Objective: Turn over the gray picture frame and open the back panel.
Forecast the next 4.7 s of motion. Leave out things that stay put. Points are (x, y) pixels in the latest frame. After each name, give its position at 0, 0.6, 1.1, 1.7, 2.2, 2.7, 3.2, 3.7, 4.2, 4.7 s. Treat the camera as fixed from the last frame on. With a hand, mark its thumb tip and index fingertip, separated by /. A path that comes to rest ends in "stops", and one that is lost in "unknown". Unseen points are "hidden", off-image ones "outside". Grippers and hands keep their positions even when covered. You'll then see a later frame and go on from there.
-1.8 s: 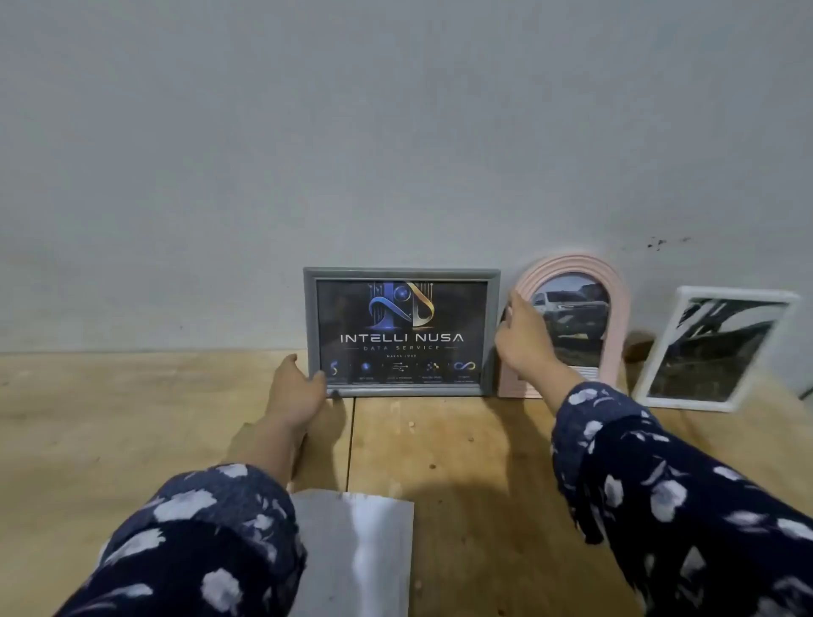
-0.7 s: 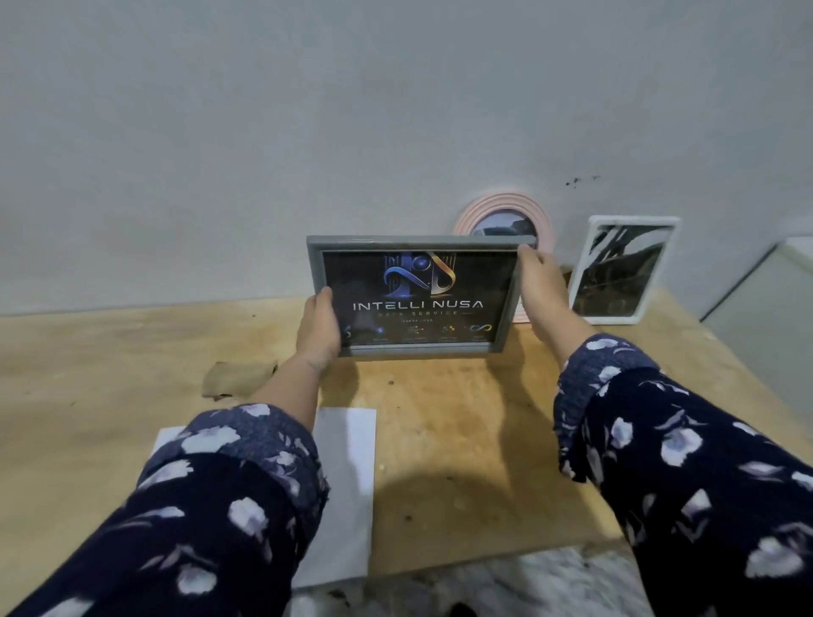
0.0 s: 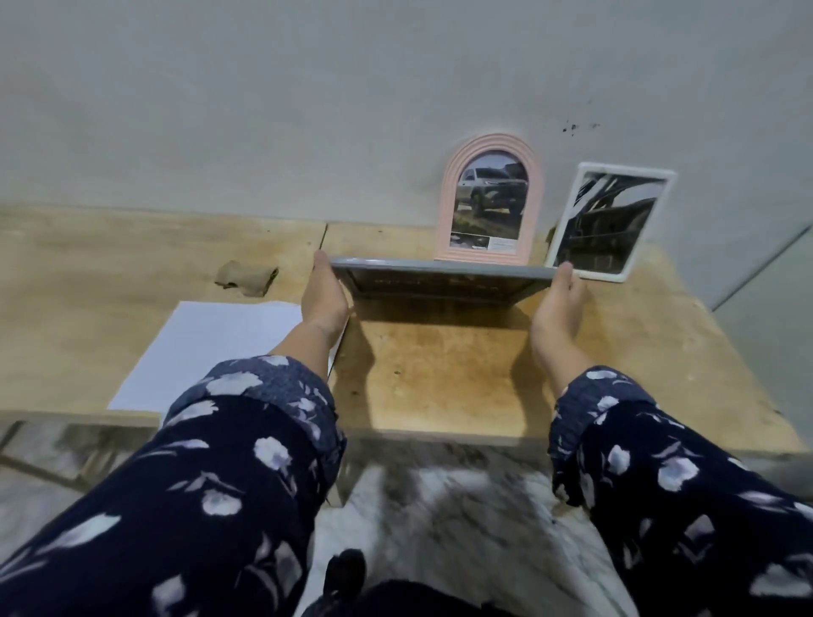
gray picture frame: (442, 280) (453, 361) (444, 362) stops
paper with dark logo print: (441, 285) (531, 404) stops
left hand: (315, 249)/(339, 268) (352, 350)/(352, 375) (506, 395)/(485, 360) (516, 385)/(508, 356) (530, 386)/(511, 371) (521, 387)/(504, 368) (497, 414)/(476, 355) (491, 415)/(471, 358) (475, 408)/(456, 353) (429, 392)/(431, 340)
right hand: (573, 267)/(561, 271) (550, 386)/(559, 385) (557, 441)/(544, 408) (579, 455)/(545, 419) (567, 426)/(546, 399) (543, 378)/(526, 357) (545, 388)/(526, 360) (503, 405)/(492, 365) (512, 394)/(492, 369) (521, 383)/(497, 370)

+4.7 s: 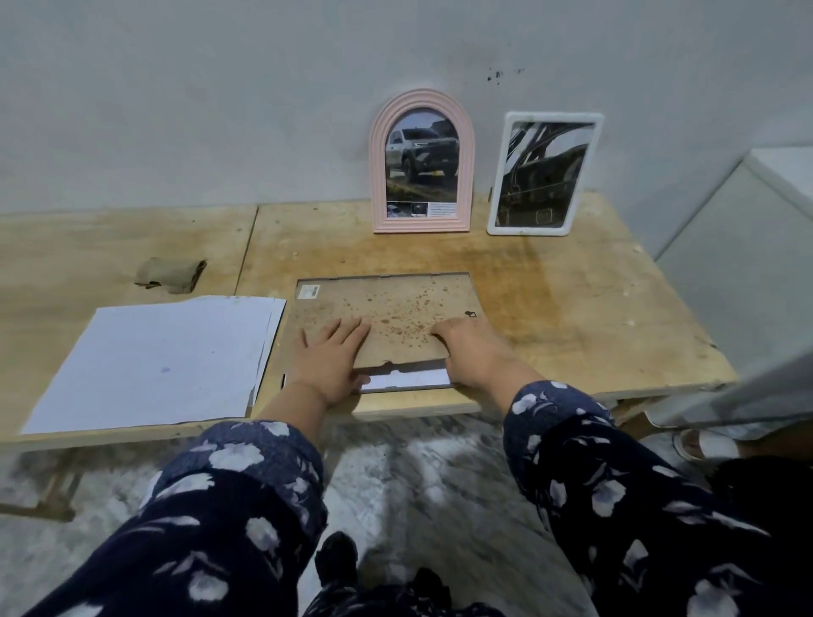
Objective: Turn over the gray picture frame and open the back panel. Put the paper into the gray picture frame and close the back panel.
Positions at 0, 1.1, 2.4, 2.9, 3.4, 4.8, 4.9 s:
brown speckled back panel: (385, 323) (411, 308) (557, 322) (582, 320) stops
paper with dark logo print: (404, 378) (404, 378) (404, 378) (404, 378) (391, 327) (301, 309) (262, 333)
left hand: (369, 369)/(368, 315) (326, 349)/(321, 313) (552, 359)/(524, 326) (463, 329)/(448, 306) (347, 324)/(316, 299) (201, 324)/(208, 327) (154, 357)/(167, 362)
right hand: (459, 348)/(436, 338) (518, 317)/(506, 303) (653, 331)/(667, 322) (571, 325)/(557, 303) (443, 301)/(464, 278) (414, 296)/(412, 288) (380, 304)/(374, 297)

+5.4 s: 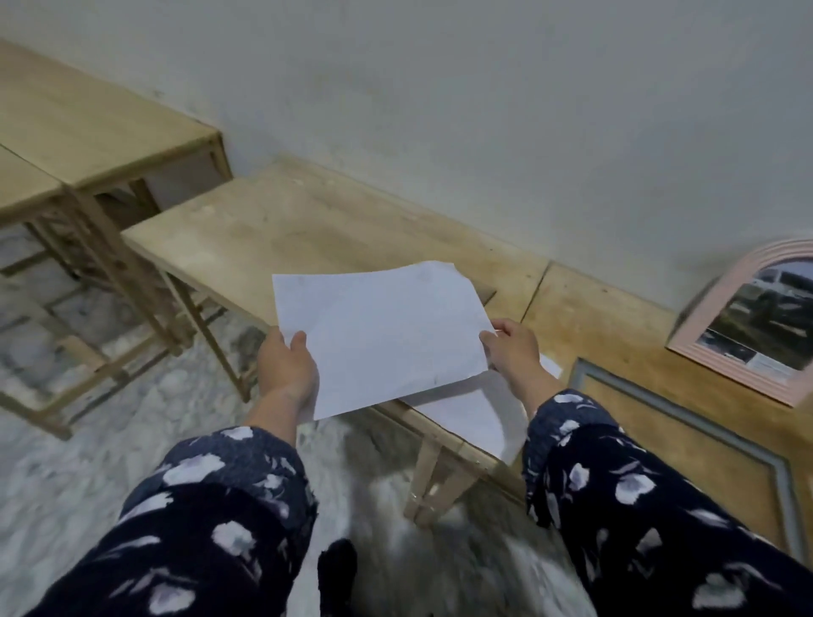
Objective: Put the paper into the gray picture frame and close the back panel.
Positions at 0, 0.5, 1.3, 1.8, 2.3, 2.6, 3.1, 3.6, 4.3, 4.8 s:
paper with dark logo print: (381, 336) (311, 295) (321, 276) stops
paper with white logo print: (476, 410) (476, 410) (476, 410) (454, 396) (455, 385) (468, 343) (601, 398) (698, 479) outside outside
left hand: (294, 330)/(298, 329) (230, 279)/(218, 276) (339, 298)/(336, 291) (408, 339)/(387, 304) (405, 330)/(388, 311) (411, 278)/(408, 280) (531, 341)/(519, 328) (584, 423)/(572, 402) (612, 429)/(599, 402) (810, 534)/(805, 529)
right hand: (486, 334)/(478, 328) (389, 273)/(386, 270) (457, 319)/(447, 303) (535, 378)/(548, 365) (535, 374)/(541, 375) (561, 349)/(581, 343) (727, 445)/(721, 418) (793, 516)/(785, 493) (785, 535)/(801, 517) outside

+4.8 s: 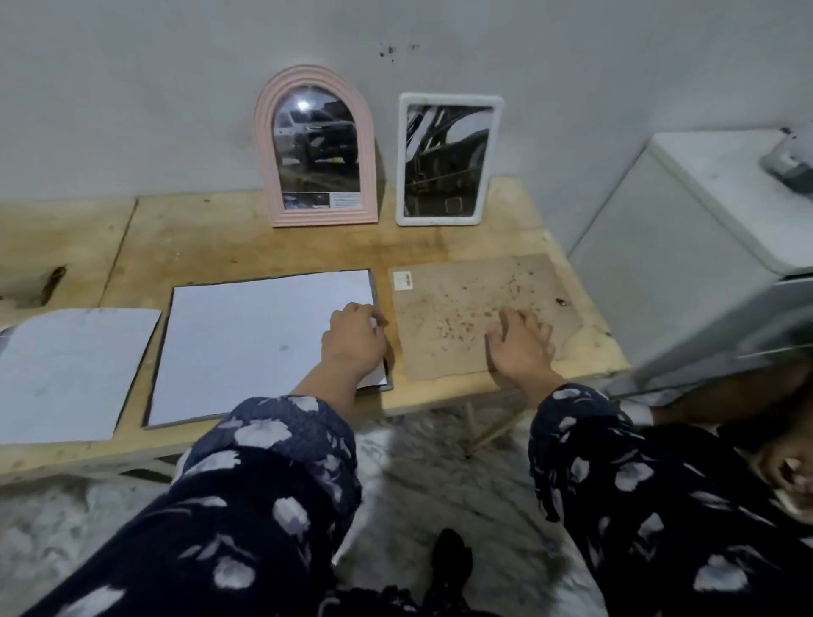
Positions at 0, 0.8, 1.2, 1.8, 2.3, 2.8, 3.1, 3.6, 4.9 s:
brown speckled back panel: (483, 314) (473, 317) (413, 307) (295, 328) (308, 329) (302, 334) (302, 330) (296, 333) (292, 342)
left hand: (373, 322)/(381, 318) (439, 309)/(398, 304) (352, 301)/(320, 298) (196, 333)/(177, 332) (206, 350)/(185, 341) (233, 357)/(188, 351) (238, 362)/(179, 349) (244, 375)/(179, 353) (312, 341)/(272, 285)
right hand: (495, 324)/(504, 307) (590, 316)/(593, 299) (522, 297)/(521, 283) (382, 310)/(380, 303) (383, 313)/(391, 304) (379, 316)/(386, 305) (361, 318)/(380, 304) (329, 370)/(388, 314) (378, 323)/(366, 281)

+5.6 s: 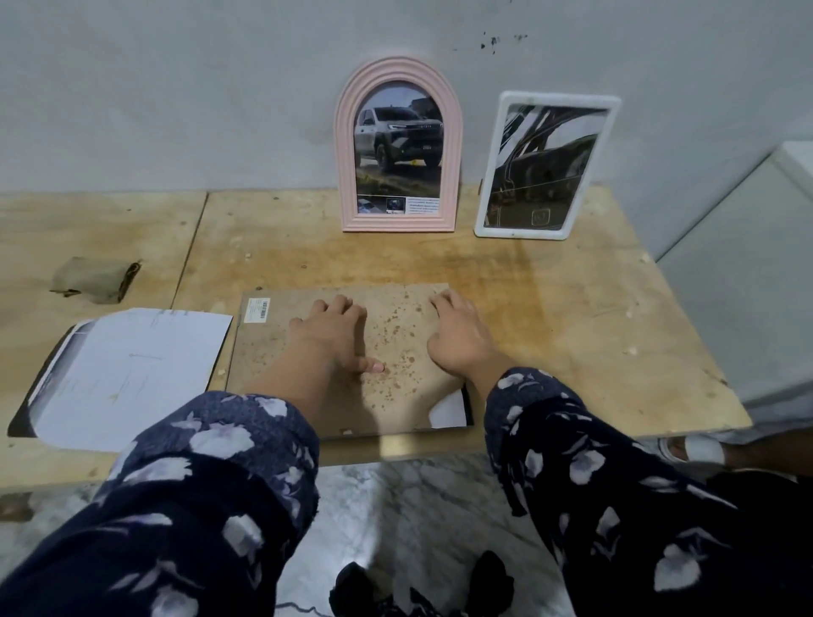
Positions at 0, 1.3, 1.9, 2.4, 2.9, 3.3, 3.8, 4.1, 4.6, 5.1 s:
gray picture frame: (348, 360) (348, 360) (348, 360) (348, 360) (348, 360) (348, 360) (345, 366) (339, 378) (322, 326) (327, 358)
paper with white logo print: (448, 411) (448, 411) hidden hidden hidden hidden hidden (440, 434) (307, 348) (321, 364)
left hand: (381, 369)/(362, 307) (387, 365)/(361, 285) (298, 346)/(271, 295) (297, 351)/(274, 300) (295, 348)/(275, 299) (263, 362)/(239, 328) (256, 389)/(226, 377) (173, 361)/(222, 382) (106, 310)/(188, 296) (182, 299)/(238, 306)
right hand: (440, 335)/(430, 293) (402, 338)/(423, 288) (345, 326)/(329, 286) (300, 334)/(319, 293) (301, 333)/(318, 293) (369, 352)/(384, 319) (417, 373)/(462, 341) (471, 362)/(456, 381) (487, 319)/(486, 299) (470, 312)/(470, 308)

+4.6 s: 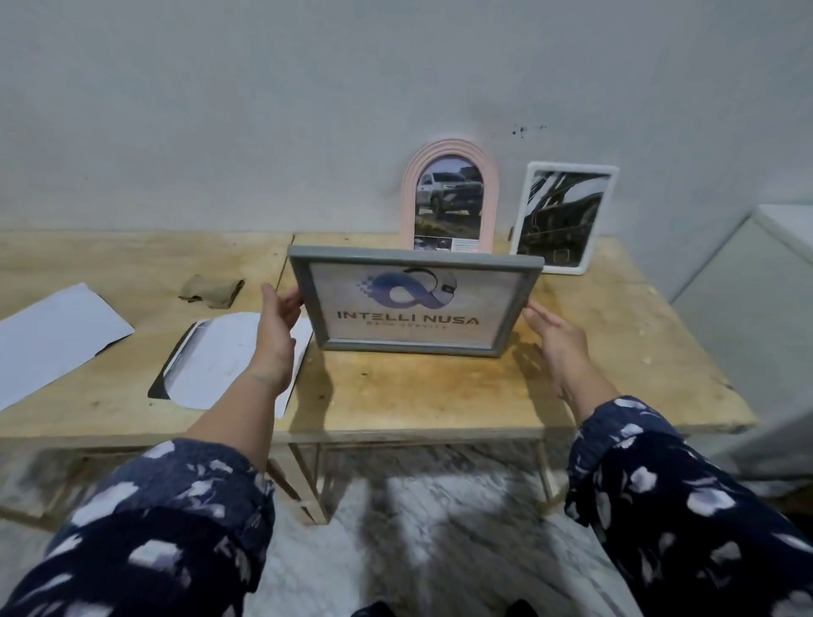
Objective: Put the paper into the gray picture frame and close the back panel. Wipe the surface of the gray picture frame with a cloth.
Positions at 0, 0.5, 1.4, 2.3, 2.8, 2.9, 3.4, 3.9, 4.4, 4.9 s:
gray picture frame: (414, 302) (416, 329) (410, 341) stops
paper with white logo print: (413, 305) (416, 329) (411, 341) stops
small tan cloth: (211, 290) (211, 290) (211, 290) (196, 287) (254, 249) (281, 249) (350, 289) (342, 342) (365, 312) (365, 364)
left hand: (265, 287)/(309, 288) (315, 284)/(332, 305) (289, 330)/(280, 324) (222, 336)/(189, 320) (219, 336)/(191, 326) (219, 325)/(185, 308) (351, 385)/(322, 325) (349, 386)/(318, 330) (354, 393)/(323, 341) (359, 396)/(325, 345)
right hand: (528, 312)/(526, 301) (513, 311)/(511, 315) (415, 328)/(418, 304) (206, 297)/(207, 294) (268, 257)/(266, 248) (297, 257)/(289, 242) (361, 298)/(345, 290) (359, 349)/(339, 331) (376, 320)/(355, 317) (376, 364)/(367, 366)

